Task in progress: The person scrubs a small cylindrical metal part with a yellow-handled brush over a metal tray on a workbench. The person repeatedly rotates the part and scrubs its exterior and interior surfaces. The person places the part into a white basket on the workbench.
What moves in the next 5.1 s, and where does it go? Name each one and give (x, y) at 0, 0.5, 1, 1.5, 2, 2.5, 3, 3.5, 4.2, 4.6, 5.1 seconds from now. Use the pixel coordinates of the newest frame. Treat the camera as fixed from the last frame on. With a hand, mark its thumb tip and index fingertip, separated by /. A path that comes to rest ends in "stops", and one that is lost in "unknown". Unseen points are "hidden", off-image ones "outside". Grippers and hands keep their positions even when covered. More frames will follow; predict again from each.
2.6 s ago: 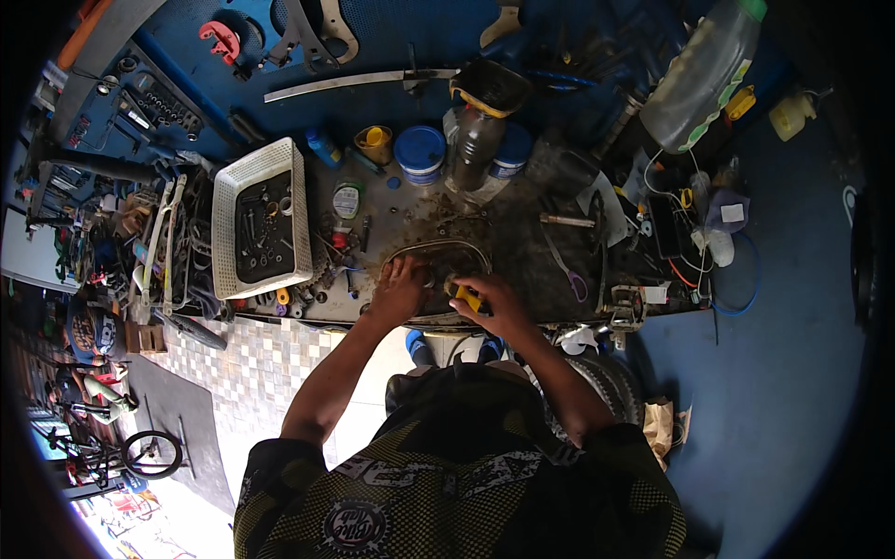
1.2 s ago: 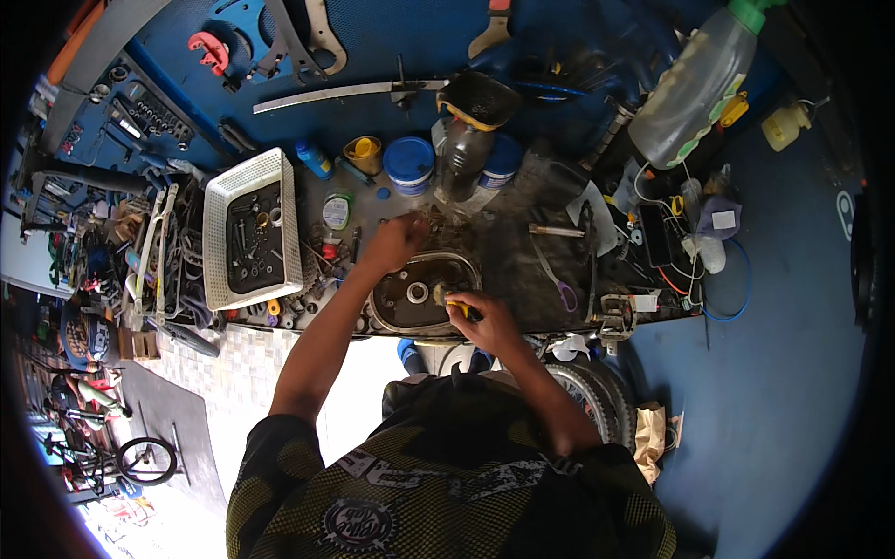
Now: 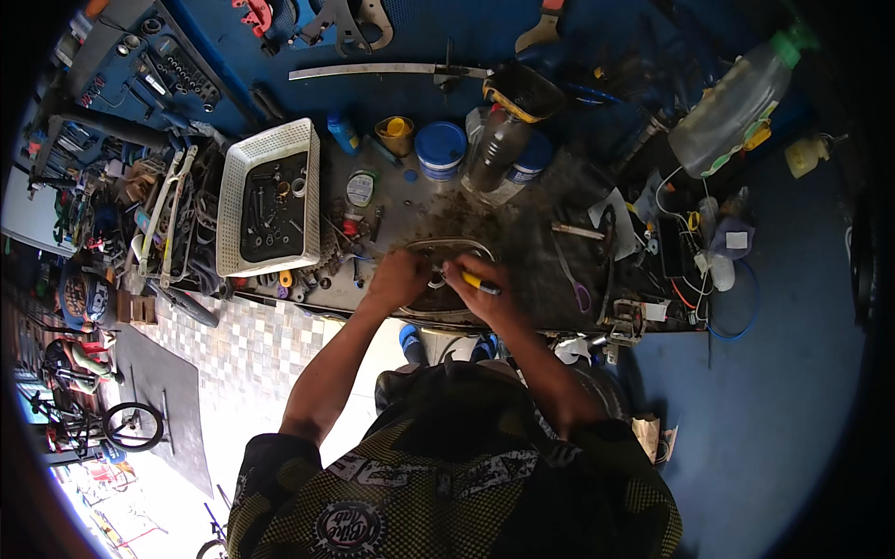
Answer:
yellow-handled brush: (471, 279) (474, 272) (476, 277) (472, 271) (490, 256) (476, 273) (476, 275) (479, 274) (479, 293) (488, 267) (481, 274)
right hand: (453, 262)/(459, 266) (456, 262)/(464, 264) (450, 269)/(456, 270) (448, 261)/(458, 267) (463, 248)/(468, 255) (449, 268)/(456, 270) (455, 260)/(463, 266) (451, 265)/(459, 269) (460, 285)/(470, 281) (466, 257)/(474, 266) (455, 269)/(466, 273)

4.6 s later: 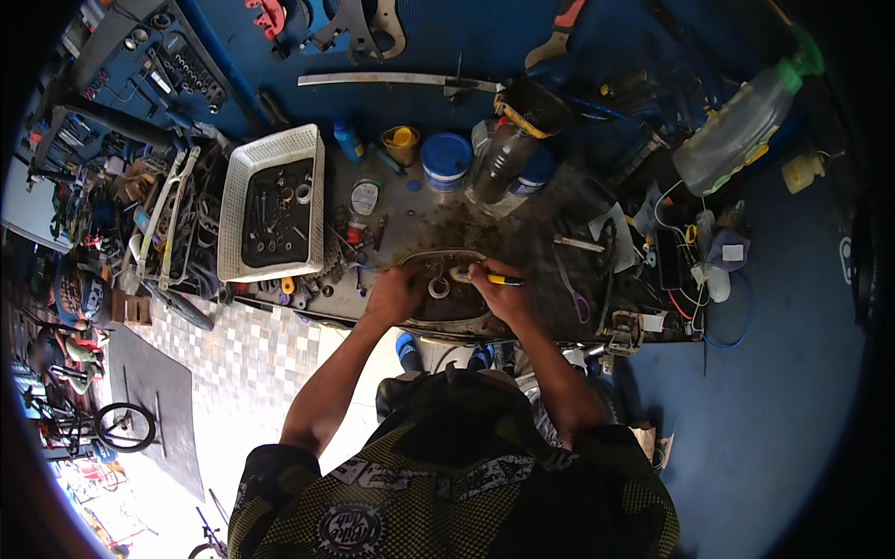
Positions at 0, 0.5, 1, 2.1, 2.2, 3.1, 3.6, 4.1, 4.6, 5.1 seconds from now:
yellow-handled brush: (491, 278) (483, 285) (479, 307) (479, 298) (467, 310) (488, 283) (487, 285) (495, 290) (490, 279) (472, 283)
left hand: (424, 279)/(427, 269) (426, 280)/(428, 272) (416, 291)/(424, 282) (427, 293)/(432, 301) (428, 293)/(433, 302) (427, 288)/(432, 278) (428, 286)/(434, 274) (415, 280)/(420, 273) stops
right hand: (469, 267)/(477, 276) (458, 280)/(468, 284) (462, 301)/(475, 302) (451, 295)/(457, 289) (448, 302)/(454, 296) (467, 272)/(470, 286) (468, 270)/(476, 286) (475, 281)/(475, 284) (465, 262)/(459, 276) (447, 269)/(460, 279)

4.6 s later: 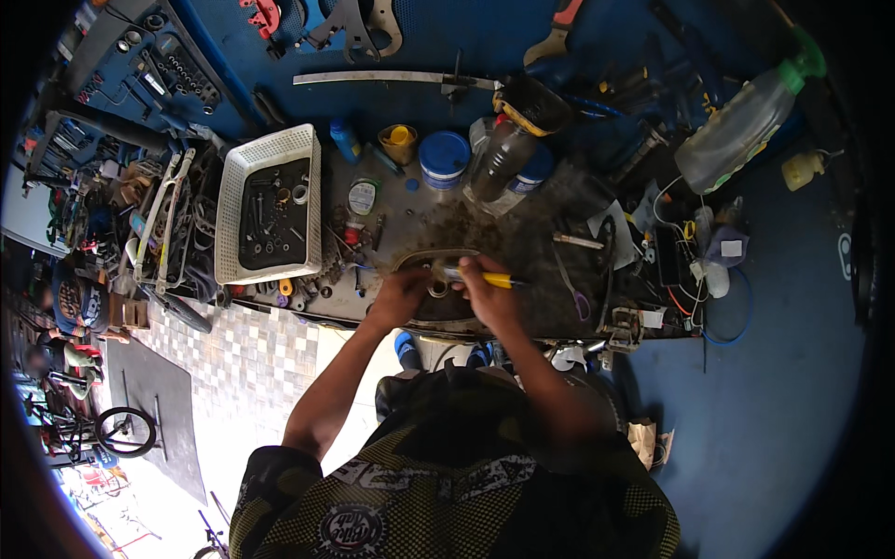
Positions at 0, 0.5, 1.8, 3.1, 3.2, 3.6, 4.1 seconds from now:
yellow-handled brush: (489, 278) (472, 283) (468, 279) (471, 291) (470, 286) (467, 293) (480, 303)
small cylindrical metal part: (434, 275) (428, 278) (429, 273) (430, 259) (433, 262) (424, 247) (389, 235)
left hand: (425, 284)/(427, 274) (423, 282)/(424, 275) (420, 282)/(423, 276) (425, 258)/(431, 252) (423, 254)/(427, 249) (418, 248)/(426, 243) (395, 241)/(396, 237)
right hand: (465, 262)/(459, 275) (447, 269)/(459, 279) (447, 268)/(457, 273) (448, 273)/(454, 274) (449, 276)/(455, 276) (451, 281)/(455, 280) (464, 296)/(473, 295)

